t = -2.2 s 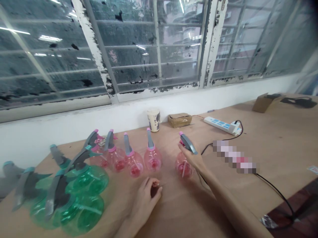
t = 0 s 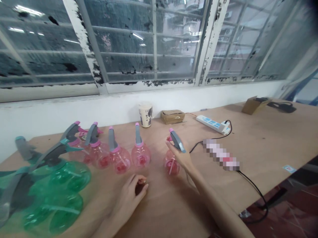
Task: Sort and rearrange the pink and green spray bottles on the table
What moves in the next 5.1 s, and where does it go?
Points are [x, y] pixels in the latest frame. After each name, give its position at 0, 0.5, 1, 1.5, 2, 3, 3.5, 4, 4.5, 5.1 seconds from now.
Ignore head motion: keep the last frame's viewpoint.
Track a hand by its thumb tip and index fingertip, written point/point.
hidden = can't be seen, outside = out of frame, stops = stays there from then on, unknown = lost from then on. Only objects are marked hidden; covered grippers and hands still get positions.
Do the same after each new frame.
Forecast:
pink spray bottle: [172, 160] [173, 160] [172, 158] [172, 160] [172, 161] [158, 155] [153, 146] [149, 139] [146, 132] [149, 128]
pink spray bottle: [141, 152] [141, 152] [141, 152] [141, 152] [141, 152] [141, 152] [141, 152] [142, 146] [144, 140] [144, 133]
pink spray bottle: [120, 157] [120, 157] [120, 157] [120, 157] [120, 157] [120, 157] [120, 157] [121, 155] [127, 139] [126, 133]
left hand: [145, 185]/[145, 183] [146, 185]/[146, 183] [146, 185]/[145, 183] [145, 185]/[145, 184] [145, 185]/[145, 184] [145, 187]/[146, 184] [129, 204]/[129, 197] [126, 168]/[112, 160] [130, 152]/[121, 147] [129, 156]/[128, 152]
right hand: [167, 142]/[168, 141] [167, 142]/[168, 140] [166, 141]/[168, 145] [166, 143]/[166, 138] [167, 143]/[166, 137] [156, 134]/[158, 130] unknown

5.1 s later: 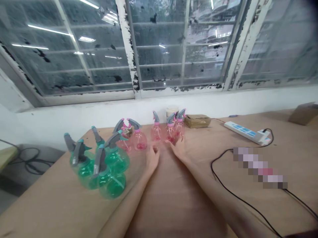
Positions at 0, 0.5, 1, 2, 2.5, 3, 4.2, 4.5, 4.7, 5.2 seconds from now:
green spray bottle: [111, 180] [111, 180] [138, 169] [194, 149] [194, 144] [180, 153] [157, 165] [147, 167] [146, 171] [147, 172]
left hand: [158, 150]/[157, 147] [109, 197]/[89, 196] [145, 176]/[128, 166] [136, 160]/[133, 160] [157, 169]/[155, 167] [174, 164]/[165, 153] [168, 152]/[160, 144] [151, 152]/[151, 148] [150, 156]/[152, 148] [151, 156]/[151, 156]
right hand: [168, 140]/[180, 134] [170, 159]/[176, 150] [152, 181]/[156, 157] [191, 138]/[193, 131] [189, 132]/[189, 126] [177, 134]/[176, 135] [151, 181]/[158, 157] [153, 185]/[157, 159] [174, 165]/[175, 157] [180, 159]/[181, 155]

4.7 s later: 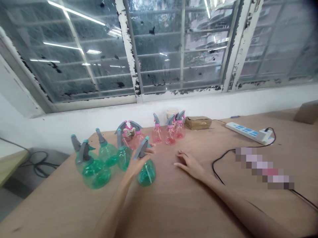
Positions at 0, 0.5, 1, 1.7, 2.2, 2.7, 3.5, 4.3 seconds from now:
left hand: [150, 155]/[152, 148] [150, 155]/[151, 155] [152, 155]/[156, 146] [152, 151]/[155, 154] [155, 150]/[158, 148] [157, 155]/[158, 148] [156, 154]/[155, 152] [159, 155]/[160, 150]
right hand: [175, 165]/[176, 157] [181, 159]/[181, 155] [182, 159]/[182, 155] [182, 159]/[182, 156] [183, 159]/[182, 156] [182, 160]/[182, 157] [182, 160]/[182, 157] [181, 160]/[181, 154]

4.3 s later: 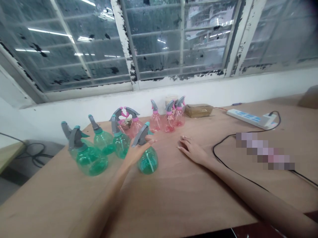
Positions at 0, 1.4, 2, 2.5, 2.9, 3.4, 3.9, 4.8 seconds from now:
green spray bottle: [148, 157] [147, 158] [147, 159] [148, 160] [148, 158] [148, 158] [158, 139] [187, 132]
left hand: [155, 140]/[156, 136] [153, 137]/[156, 138] [154, 140]/[154, 146] [155, 140]/[155, 143] [154, 138]/[155, 140] [155, 140]/[154, 143] [163, 122]/[160, 120] [190, 128]/[181, 122]
right hand: [179, 147]/[179, 142] [179, 147]/[179, 142] [179, 147]/[179, 142] [179, 148]/[180, 142] [179, 148]/[180, 142] [179, 148]/[179, 142] [179, 148]/[179, 142] [183, 142]/[190, 129]

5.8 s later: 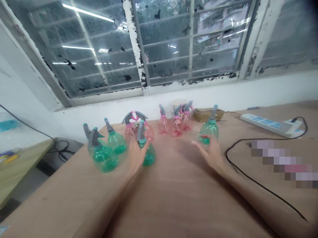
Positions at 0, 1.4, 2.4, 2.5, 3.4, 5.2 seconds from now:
green spray bottle: hidden [158, 152] [159, 152] [159, 152] [159, 151] [165, 147]
right hand: [195, 143]/[202, 136] [188, 150]/[193, 144] [188, 151]/[193, 145] stops

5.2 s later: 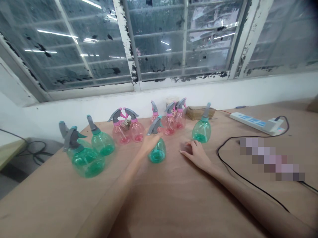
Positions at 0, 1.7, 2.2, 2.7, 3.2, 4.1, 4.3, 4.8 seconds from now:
pink spray bottle: [136, 128] [136, 128] [136, 128] [136, 128] [136, 128] [136, 128] [138, 129] [144, 142]
green spray bottle: [157, 147] [158, 147] [158, 147] [172, 143] [184, 139] [190, 137] [191, 136] [192, 133]
right hand: [182, 151]/[186, 147] [182, 151]/[185, 146] [182, 151]/[185, 146] [182, 151]/[185, 147] [180, 150]/[187, 144] [181, 146]/[201, 129] [184, 148]/[196, 134] [180, 154]/[179, 150]

